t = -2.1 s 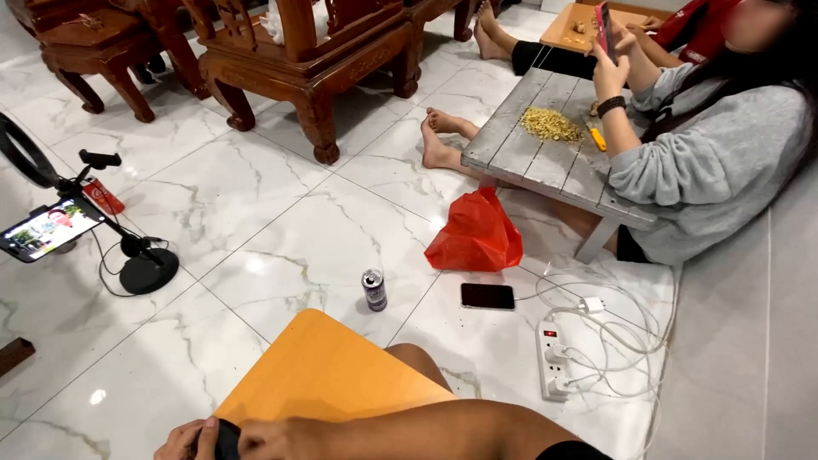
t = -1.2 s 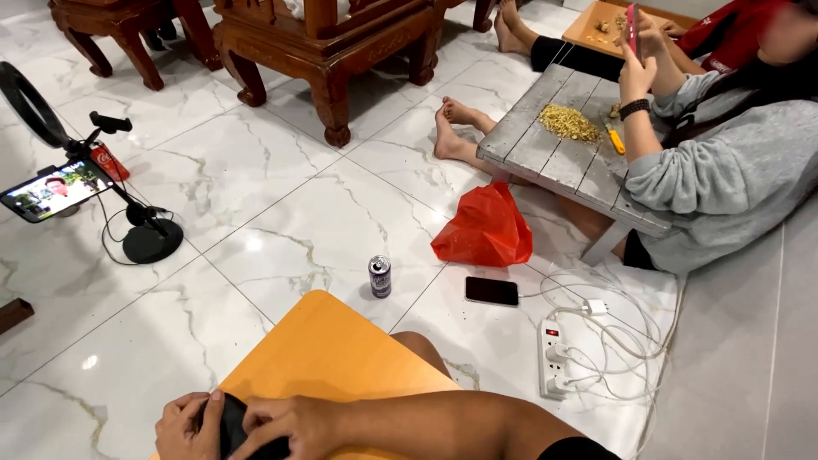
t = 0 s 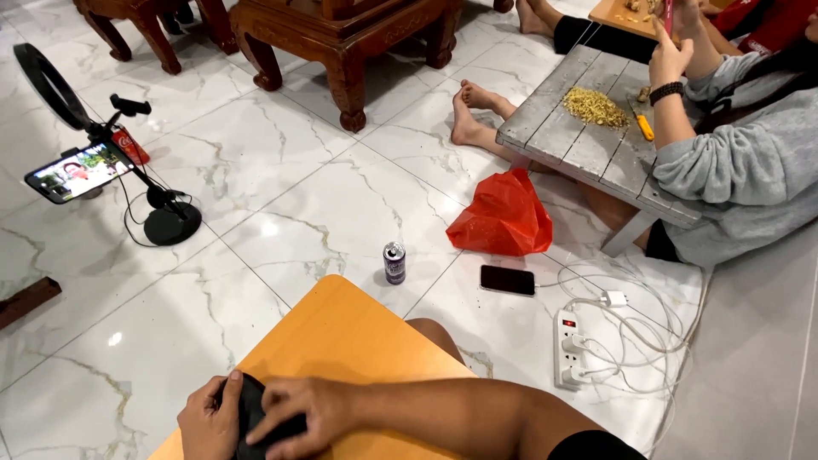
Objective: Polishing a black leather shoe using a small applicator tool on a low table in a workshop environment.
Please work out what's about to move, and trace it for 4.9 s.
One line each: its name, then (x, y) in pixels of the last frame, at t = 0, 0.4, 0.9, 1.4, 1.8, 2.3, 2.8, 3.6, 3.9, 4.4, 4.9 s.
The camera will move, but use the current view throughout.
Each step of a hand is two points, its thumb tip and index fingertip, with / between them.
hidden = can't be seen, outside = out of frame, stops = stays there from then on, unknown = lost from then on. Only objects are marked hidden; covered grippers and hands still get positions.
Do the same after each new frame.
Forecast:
black leather shoe: (256, 434) (262, 441) (254, 435) (253, 449) (255, 455) (258, 456) (264, 452) outside outside outside outside
small black polish applicator: (276, 431) (271, 404) (281, 435) (275, 442) (276, 439) (272, 432) (269, 410) (269, 442) (265, 449) outside (269, 404)
left hand: (236, 372)/(239, 400) (238, 372)/(245, 395) (236, 372)/(242, 395) (235, 372)/(218, 410) (236, 372)/(221, 410) (236, 371)/(221, 409) (236, 371)/(217, 411) (217, 381)/(218, 409) (219, 382)/(229, 392) (219, 383)/(223, 410) (223, 381)/(221, 380)
right hand: (276, 456)/(255, 437) (269, 423)/(252, 404) (279, 457)/(256, 444) outside/(252, 450) outside/(255, 445) (271, 458)/(250, 437) (264, 429)/(249, 406) outside/(240, 449) outside/(240, 452) outside (263, 415)/(245, 406)

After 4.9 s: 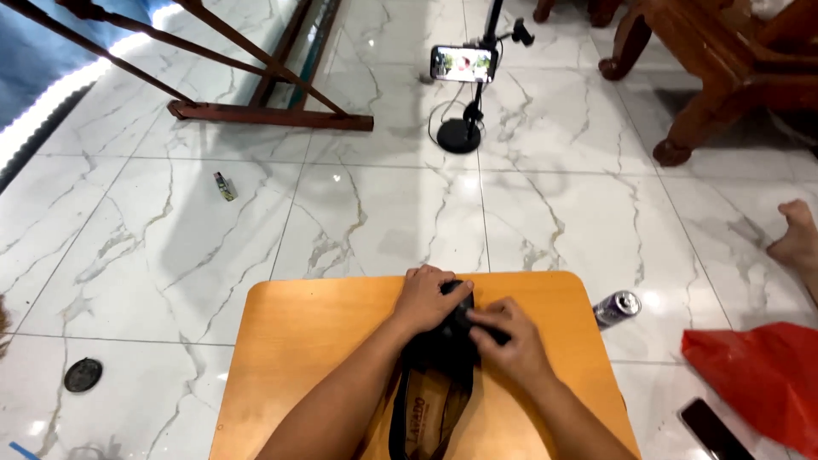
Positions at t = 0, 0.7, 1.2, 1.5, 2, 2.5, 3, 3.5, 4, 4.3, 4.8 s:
black leather shoe: (435, 373) (430, 377) (433, 371) (438, 364) (444, 341) (445, 359) (444, 360) (434, 355) (442, 366) (441, 368) (432, 374)
small black polish applicator: (483, 330) (465, 347) (490, 336) (494, 337) (471, 370) (494, 325) (483, 342) (462, 358) (490, 328) (491, 326) (460, 343)
left hand: (471, 284)/(455, 278) (469, 284)/(457, 292) (473, 286)/(461, 297) (473, 285)/(447, 304) (474, 282)/(442, 292) (475, 284)/(443, 294) (475, 283)/(444, 295) (471, 283)/(443, 299) (481, 284)/(446, 301) (480, 284)/(449, 303) (471, 280)/(450, 296)
right hand: (473, 332)/(468, 314) (463, 349)/(454, 340) (483, 332)/(474, 324) (486, 334)/(478, 328) (454, 374)/(453, 369) (488, 323)/(482, 315) (480, 344)/(474, 338) (453, 366)/(453, 347) (483, 329)/(480, 318) (484, 324)/(478, 317) (456, 347)/(449, 329)

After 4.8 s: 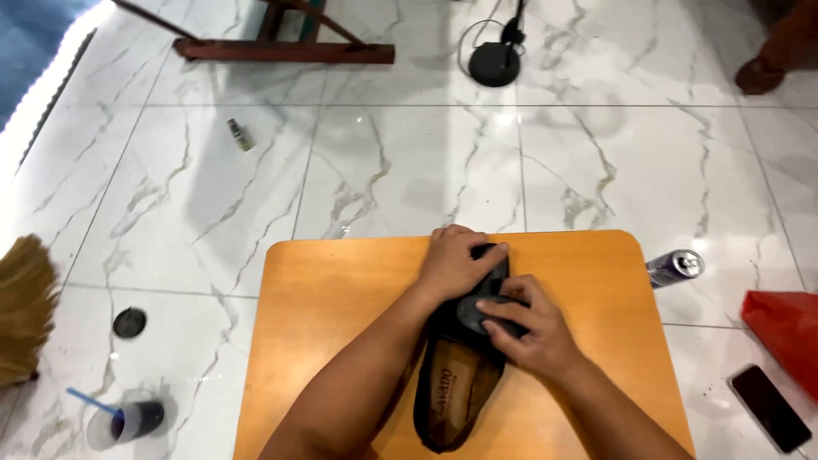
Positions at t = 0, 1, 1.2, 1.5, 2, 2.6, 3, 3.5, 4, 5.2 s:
black leather shoe: (460, 348) (464, 355) (468, 358) (480, 360) (486, 336) (475, 309) (483, 318) (487, 324) (489, 322) (488, 331)
small black polish applicator: (492, 317) (521, 290) (537, 278) (538, 269) (540, 279) (527, 283) (525, 270) (542, 302) (542, 285) (531, 294)
left hand: (506, 247)/(482, 262) (509, 246)/(496, 270) (515, 259)/(510, 284) (508, 267)/(517, 253) (494, 236)/(506, 257) (465, 215)/(477, 233) (485, 227)/(493, 239) (495, 225)/(501, 243) (511, 234)/(513, 248) (509, 236)/(513, 249)
right hand: (487, 321)/(479, 302) (530, 278)/(514, 273) (567, 266)/(540, 257) (546, 282)/(540, 250) (528, 289)/(538, 264) (526, 290)/(524, 270) (523, 278)/(526, 259) (528, 317)/(535, 285) (537, 285)/(536, 268) (528, 296)/(524, 278)

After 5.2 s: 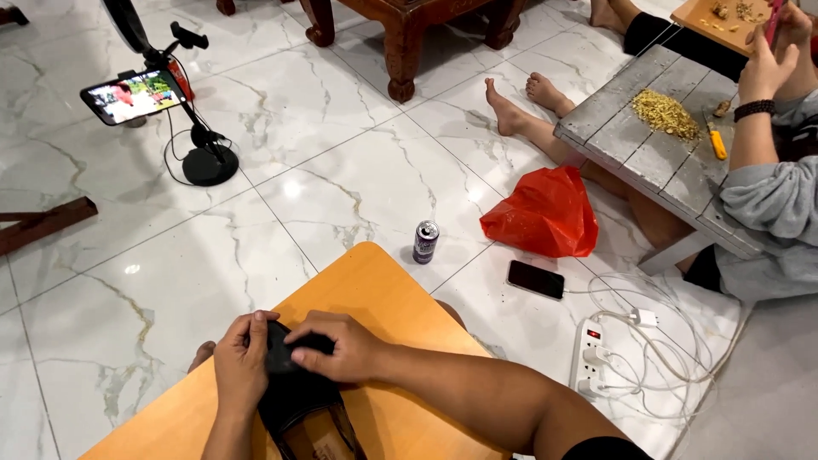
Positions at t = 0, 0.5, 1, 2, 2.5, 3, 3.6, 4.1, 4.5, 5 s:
black leather shoe: (302, 404) (301, 401) (301, 399) (295, 417) (295, 426) (298, 423) (298, 422) (289, 415) (302, 420) (282, 422)
small black polish applicator: (300, 349) (304, 352) (305, 369) (296, 354) (299, 399) (301, 378) (300, 369) (299, 405) (303, 352) (283, 394)
left hand: (260, 314)/(278, 319) (258, 312)/(278, 319) (259, 311)/(277, 316) (269, 322)/(264, 325) (269, 321)/(268, 326) (273, 319)/(273, 324) (273, 317)/(277, 321) (277, 319)/(280, 326) (280, 318)/(280, 317) (259, 321)/(260, 349)
right hand: (296, 354)/(288, 340) (300, 355)/(290, 347) (303, 378)/(290, 365) (287, 350)/(282, 351) (296, 399)/(282, 403) (297, 386)/(279, 375) (298, 372)/(283, 365) (304, 402)/(281, 398) (300, 356)/(290, 349) (283, 408)/(270, 377)

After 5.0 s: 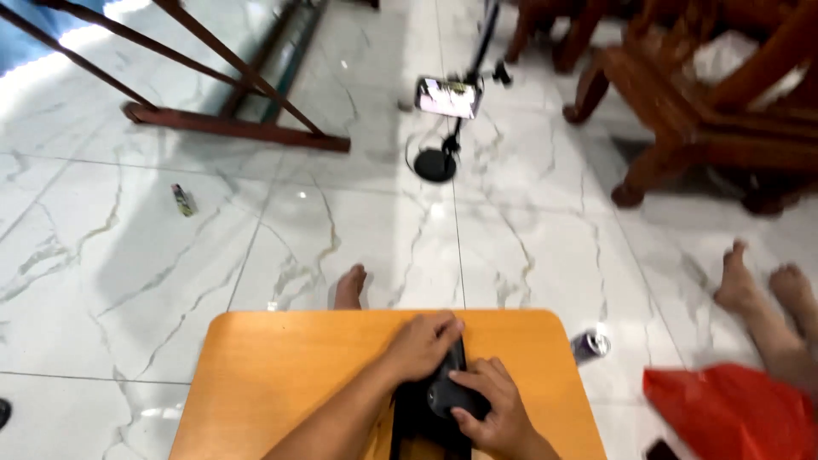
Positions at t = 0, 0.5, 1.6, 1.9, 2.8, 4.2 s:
black leather shoe: (428, 415) (438, 416) (411, 417) (407, 419) (423, 396) (418, 390)
small black polish applicator: (458, 399) (486, 357) (441, 381) (444, 392) (463, 373) (459, 406)
left hand: (461, 324)/(445, 344) (471, 333)/(461, 354) (455, 315)/(451, 330) stops
right hand: (455, 411)/(452, 376) (505, 356)/(487, 355) (434, 422)/(437, 354) (440, 405)/(434, 367) (453, 385)/(457, 352) (452, 427)/(447, 383)

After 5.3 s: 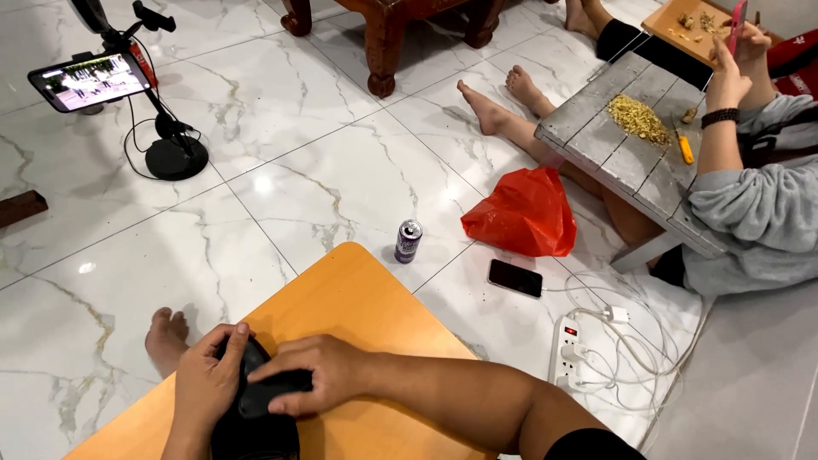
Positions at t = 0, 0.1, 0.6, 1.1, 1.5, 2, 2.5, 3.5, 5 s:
black leather shoe: (256, 429) (253, 433) (249, 422) (255, 426) (254, 429) outside outside (252, 421) (251, 424)
small black polish applicator: (275, 388) (276, 402) (272, 417) (278, 402) (273, 389) (270, 435) (269, 366) (268, 373) (271, 391)
right hand: (276, 415)/(252, 386) (280, 420)/(254, 393) (277, 438)/(246, 407) (279, 412)/(253, 392) (271, 400)/(252, 378) (274, 450)/(233, 434) (268, 370)/(246, 356) (267, 378)/(247, 363) (268, 403)/(247, 377)

